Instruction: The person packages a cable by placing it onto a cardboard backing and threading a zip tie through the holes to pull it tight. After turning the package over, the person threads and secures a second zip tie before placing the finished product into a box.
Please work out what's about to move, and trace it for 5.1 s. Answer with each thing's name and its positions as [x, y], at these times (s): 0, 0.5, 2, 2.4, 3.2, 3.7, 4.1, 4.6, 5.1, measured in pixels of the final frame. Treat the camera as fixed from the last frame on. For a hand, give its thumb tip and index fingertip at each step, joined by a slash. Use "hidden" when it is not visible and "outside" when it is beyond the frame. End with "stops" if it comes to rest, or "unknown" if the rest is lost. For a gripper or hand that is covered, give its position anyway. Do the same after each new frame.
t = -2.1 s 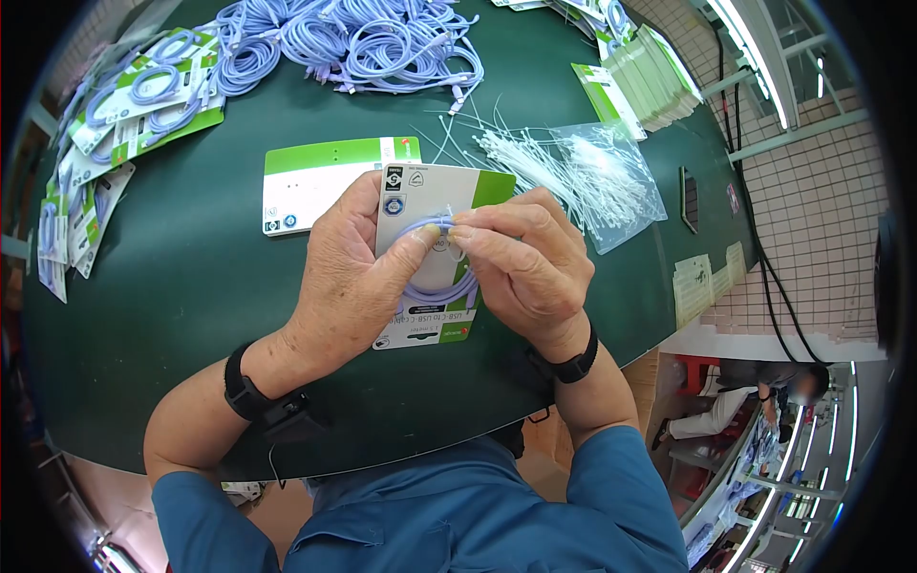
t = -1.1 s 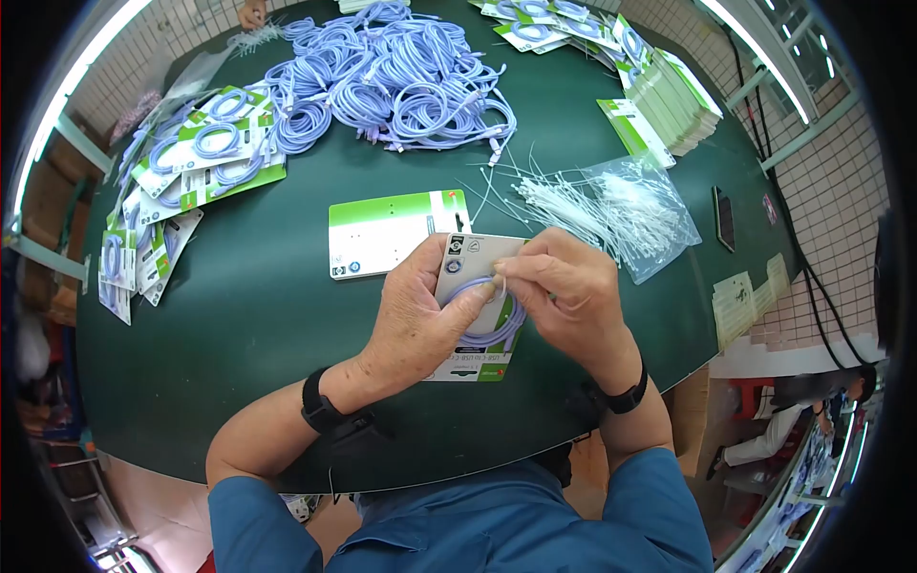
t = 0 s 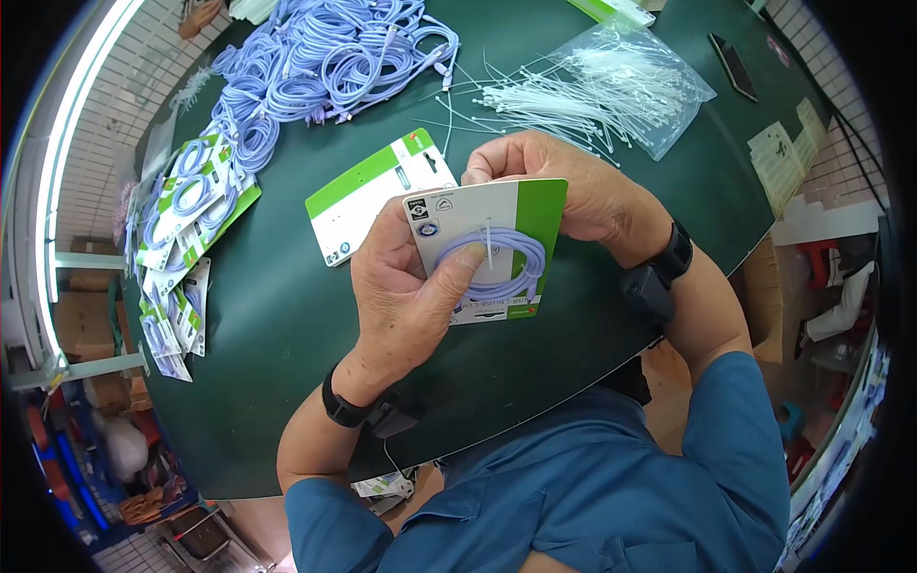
green and white card with tied purple cable: [490, 252] [482, 254] [448, 219] [440, 210] [465, 187] [457, 184] [421, 177] [158, 241] [187, 195]
white zip tie: [489, 244] [479, 239] [411, 188] [418, 170] [426, 143] [426, 137] [388, 127] hidden hidden
left hand: [478, 253]/[451, 200] [486, 252]/[447, 200] [403, 188]/[391, 163] [412, 196]/[403, 168] [409, 193]/[396, 167] [425, 202]/[427, 182] [395, 201]/[401, 187] [141, 300]/[150, 281] [227, 226]/[237, 208]
right hand: [477, 193]/[478, 201] [453, 180]/[485, 176] [446, 200]/[434, 177] [453, 186]/[444, 166] [464, 156]/[455, 143] [475, 132]/[453, 143] [506, 102]/[480, 122] [475, 142]/[471, 163] [461, 174]/[460, 185]

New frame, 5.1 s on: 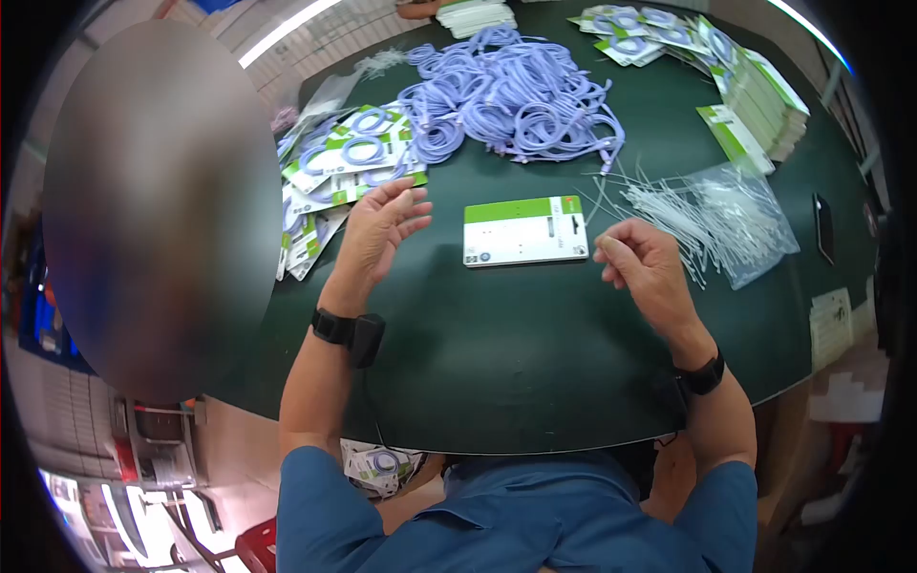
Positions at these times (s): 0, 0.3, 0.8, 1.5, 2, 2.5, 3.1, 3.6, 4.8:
coiled purple cable: hidden hidden [511, 121] [597, 230] [644, 190] [581, 229] [574, 241] [588, 232] [589, 230]
left hand: [409, 191]/[417, 182] [517, 141]/[513, 134] [538, 134]/[525, 123] [599, 268]/[614, 241] [611, 287]/[610, 247] [525, 200]/[555, 190] [534, 187]/[565, 189] [581, 241]/[586, 213] [553, 209]/[564, 219]
right hand: [605, 241]/[600, 248] [606, 242]/[602, 248] [607, 250]/[602, 255] [612, 243]/[583, 248] [669, 203]/[638, 197] [620, 224]/[587, 217] [602, 242]/[575, 223] [602, 248]/[607, 199] [600, 249]/[604, 205]

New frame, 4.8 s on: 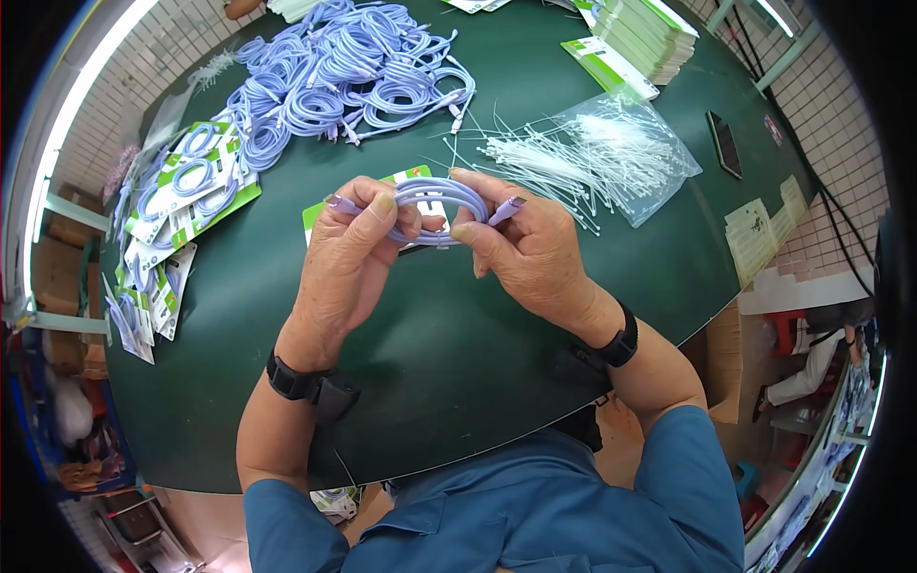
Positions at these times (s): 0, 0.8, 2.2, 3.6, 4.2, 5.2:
coiled purple cable: [434, 212] [428, 236] [430, 274] [447, 218] [443, 227] [448, 241]
left hand: [378, 199]/[398, 207] [417, 210]/[421, 185] [433, 259]/[425, 221] [470, 272]/[485, 251] [466, 277]/[466, 263] [437, 299]/[472, 291]
right hand: [456, 231]/[451, 174] [452, 231]/[433, 235] [445, 276]/[477, 290] [480, 223]/[464, 180] [472, 284]/[464, 256] [495, 286]/[490, 261]

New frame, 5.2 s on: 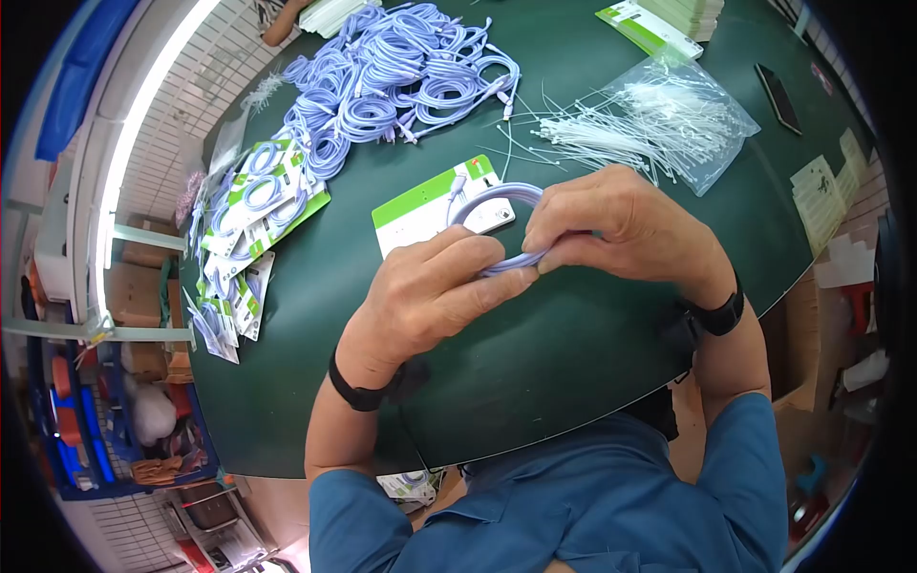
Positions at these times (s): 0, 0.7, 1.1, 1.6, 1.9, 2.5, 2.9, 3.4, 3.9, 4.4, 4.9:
coiled purple cable: [500, 226] [490, 209] [521, 153] [528, 146] [521, 134] [485, 188] [459, 251] [472, 233] [471, 220] [462, 239] [460, 240]
green and white backing card: [437, 209] [437, 209] [447, 211] [439, 187] [452, 208] [451, 279] [460, 304] [468, 241] [465, 233] [463, 252] [460, 251]
left hand: [495, 284]/[525, 273] [477, 285]/[482, 257] [448, 252]/[425, 178] [428, 224]/[425, 186] [412, 249]/[416, 227] [483, 317]/[473, 283] [447, 305]/[480, 297] [467, 281]/[479, 232] [467, 251]/[477, 214] [456, 240]/[458, 216] [448, 246]/[456, 220]
right hand: [550, 268]/[543, 243] [528, 250]/[526, 244] [538, 192]/[545, 180] [540, 184]/[546, 168] [542, 186]/[551, 167] [498, 233]/[501, 220] [488, 291]/[484, 291] [506, 277]/[505, 259] [498, 267]/[489, 250] [482, 293]/[471, 264] [479, 296]/[465, 273]

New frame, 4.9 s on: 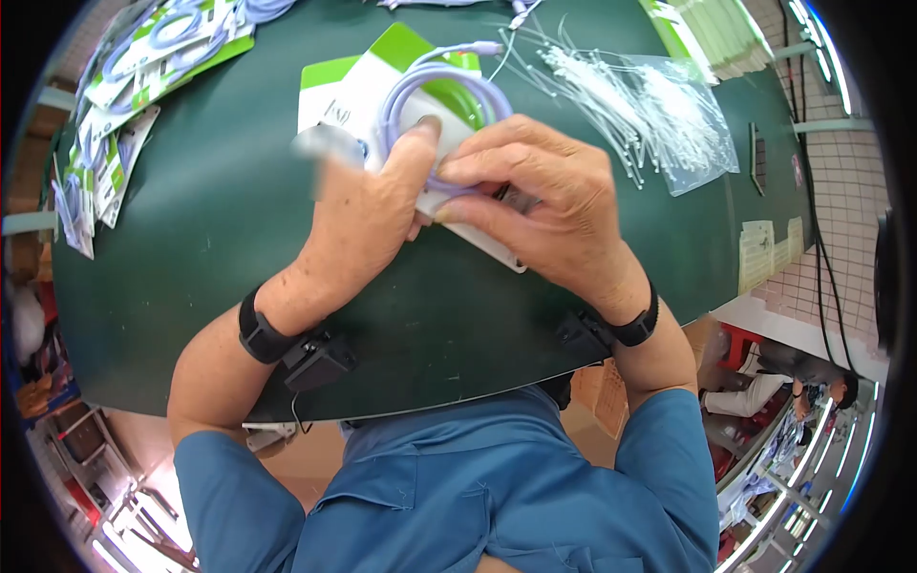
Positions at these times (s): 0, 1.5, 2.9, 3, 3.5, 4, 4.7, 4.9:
coiled purple cable: [446, 127] [370, 84] [587, 385] [594, 400] [617, 422] [619, 413] [623, 382] [519, 290]
green and white backing card: [434, 143] [400, 101] [524, 323] [521, 337] [523, 368] [524, 375] [522, 354] [493, 255]
white zip tie: hidden hidden [578, 151] [646, 140] [605, 258] [560, 278] [532, 225] [530, 175]
left hand: [424, 129]/[441, 102] [369, 78]/[363, 63] [466, 300]/[521, 280] [458, 315]/[511, 296] [478, 322]/[524, 313] [476, 327]/[523, 311] [486, 308]/[543, 285] [484, 243]/[520, 200]
right hand: [444, 211]/[444, 174] [578, 100]/[583, 95] [581, 130]/[588, 121] [584, 150]/[602, 136] [541, 286]/[557, 269] [517, 298]/[527, 284] [518, 257]/[509, 225] [604, 123]/[604, 69]

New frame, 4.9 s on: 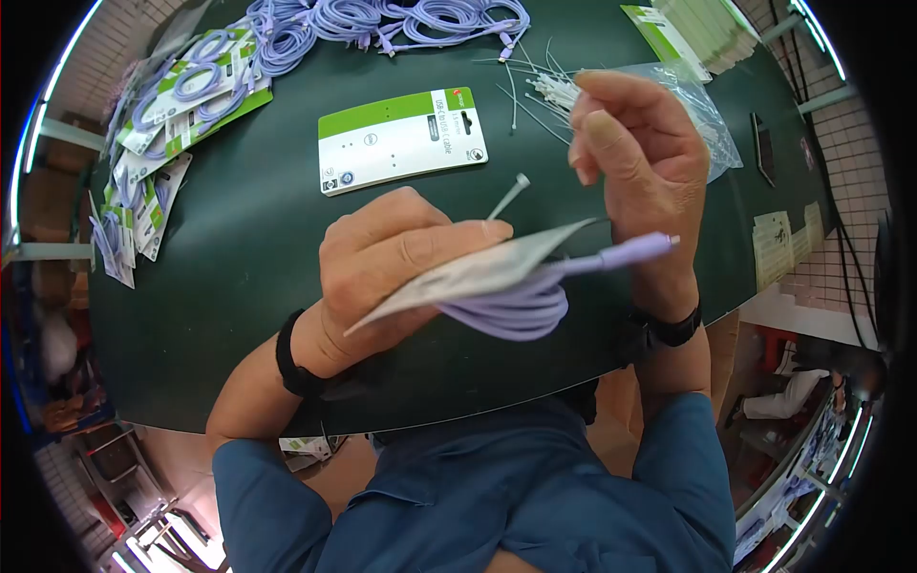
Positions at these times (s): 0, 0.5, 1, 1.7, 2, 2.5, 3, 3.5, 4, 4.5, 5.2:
coiled purple cable: [504, 301] [427, 101] [460, 101] [459, 111] [475, 104] [472, 91] [470, 84] [466, 87] [478, 97] [496, 125] [496, 133]
green and white backing card: [480, 272] [443, 100] [472, 103] [461, 104] [472, 101] [471, 97] [470, 91] [467, 92] [475, 101] [496, 123] [492, 133]
white zip tie: [506, 201] [429, 214] [470, 203] [472, 186] [473, 179] [477, 199] [463, 200] [460, 216] [469, 229] [511, 137] [501, 130]
left hand: [475, 263]/[495, 224] [420, 110]/[409, 89] [451, 111]/[431, 84] [436, 108]/[430, 88] [456, 120]/[444, 90] [448, 109]/[430, 72] [450, 94]/[453, 69] [447, 95]/[448, 73] [448, 105]/[436, 77] [482, 139]/[483, 125] [480, 137]/[480, 124]
right hand: [559, 146]/[555, 97] [461, 220]/[444, 216] [477, 196]/[462, 188] [475, 176]/[480, 174] [485, 173]/[488, 166] [483, 197]/[489, 186] [473, 225]/[476, 211] [464, 245]/[478, 241] [467, 214]/[474, 206] [507, 145]/[530, 131] [512, 146]/[490, 127]

